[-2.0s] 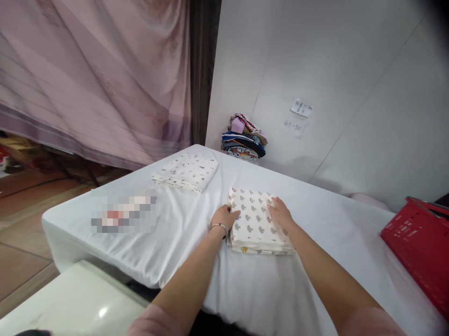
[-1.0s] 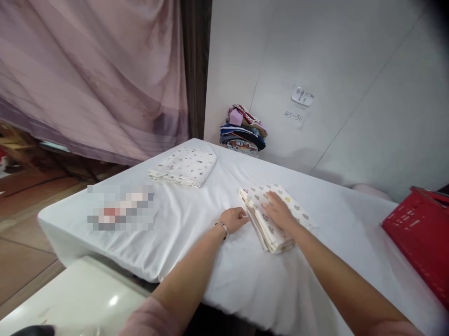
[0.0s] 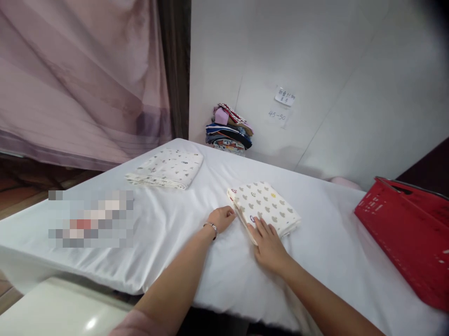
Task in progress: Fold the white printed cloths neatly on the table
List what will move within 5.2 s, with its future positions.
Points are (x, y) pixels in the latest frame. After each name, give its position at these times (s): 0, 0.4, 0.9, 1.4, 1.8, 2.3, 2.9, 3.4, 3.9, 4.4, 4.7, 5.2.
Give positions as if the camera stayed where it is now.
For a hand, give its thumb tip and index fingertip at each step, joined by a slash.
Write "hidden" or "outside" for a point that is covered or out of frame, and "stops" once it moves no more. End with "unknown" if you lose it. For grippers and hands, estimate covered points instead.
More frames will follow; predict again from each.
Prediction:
cream cloth with grey crown print: (264, 210) (262, 215) (266, 227) (265, 227) (263, 228) (255, 216) (243, 204) (241, 205) stops
left hand: (235, 215)/(234, 217) (233, 214)/(233, 216) (237, 214)/(239, 212) (236, 214)/(238, 212) (233, 207)/(226, 200) (220, 200)/(219, 193) (219, 201)/(220, 197) (247, 219)/(250, 214) stops
right hand: (260, 248)/(248, 225) (276, 254)/(256, 234) (271, 278)/(259, 249) (268, 225)/(270, 213) (280, 211)/(282, 205) (270, 197)/(273, 195) (238, 237)/(236, 220) (259, 253)/(251, 237) (282, 215)/(279, 214) (271, 213)/(273, 218) stops

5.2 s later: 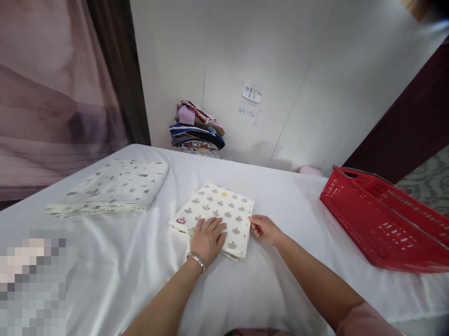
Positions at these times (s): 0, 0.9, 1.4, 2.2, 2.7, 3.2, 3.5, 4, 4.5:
cream cloth with grey crown print: (215, 217) (215, 217) (215, 217) (221, 220) (224, 219) (226, 219) (232, 234) stops
left hand: (224, 233)/(228, 226) (224, 233)/(227, 226) (224, 234)/(228, 227) (213, 231)/(215, 222) (180, 233)/(173, 219) (179, 228)/(180, 225) (183, 253)/(185, 248) (182, 265)/(194, 241) (214, 243)/(211, 226)
right hand: (248, 218)/(253, 225) (248, 218)/(254, 223) (232, 207)/(233, 192) (228, 224)/(228, 214) (237, 257)/(226, 242) (242, 255)/(227, 243) (261, 262)/(246, 254) (261, 268)/(247, 260) (263, 268)/(245, 259)

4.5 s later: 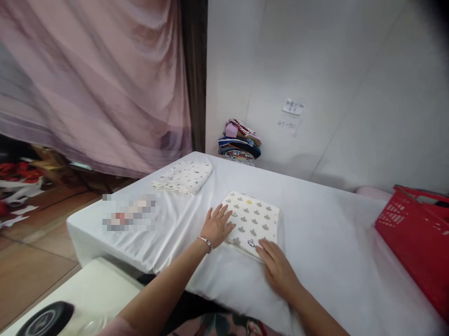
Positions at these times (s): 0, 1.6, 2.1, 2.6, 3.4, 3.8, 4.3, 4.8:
cream cloth with grey crown print: (250, 223) (248, 223) (246, 224) (248, 224) (252, 228) stops
left hand: (233, 226)/(233, 214) (245, 205)/(241, 195) (226, 211)/(220, 210) unknown
right hand: (272, 264)/(256, 249) (255, 211)/(262, 203) (262, 209)/(267, 207) (273, 229)/(275, 230) (268, 222)/(264, 226) (275, 225)/(268, 226) (275, 225)/(270, 227) (276, 228)/(272, 225)

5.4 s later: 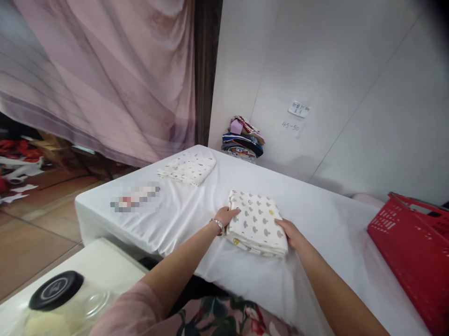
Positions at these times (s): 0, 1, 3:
cream cloth with grey crown print: (256, 222) (257, 230) (274, 220)
right hand: (274, 222)/(271, 219) (277, 228)/(278, 220) (281, 239)/(276, 221)

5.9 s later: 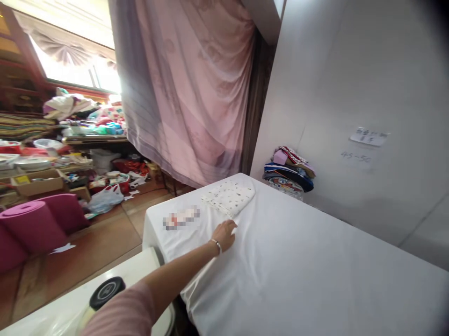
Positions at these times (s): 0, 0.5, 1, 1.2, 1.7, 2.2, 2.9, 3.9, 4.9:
white cloth with small mixed motifs: (230, 197) (229, 195) (276, 262) (299, 299) (306, 312) (324, 315) (316, 320) (313, 315) (353, 331)
left hand: (232, 236)/(238, 228) (223, 208)/(227, 204) (272, 288)/(281, 286) outside (266, 270)/(263, 263) outside/(313, 319) (265, 279)/(270, 264) (302, 286)/(293, 288) (259, 269)/(264, 270)

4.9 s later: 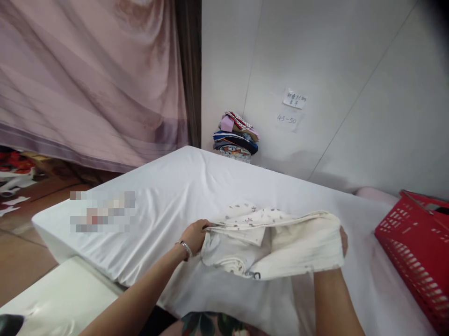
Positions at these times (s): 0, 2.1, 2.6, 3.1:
white cloth with small mixed motifs: (268, 243) (218, 225) (243, 231) (231, 245)
left hand: (208, 230)/(213, 229) (144, 157)/(144, 159) (124, 165)/(120, 165) (127, 190)/(131, 184)
right hand: (332, 224)/(313, 221) (325, 260)/(324, 262) unknown

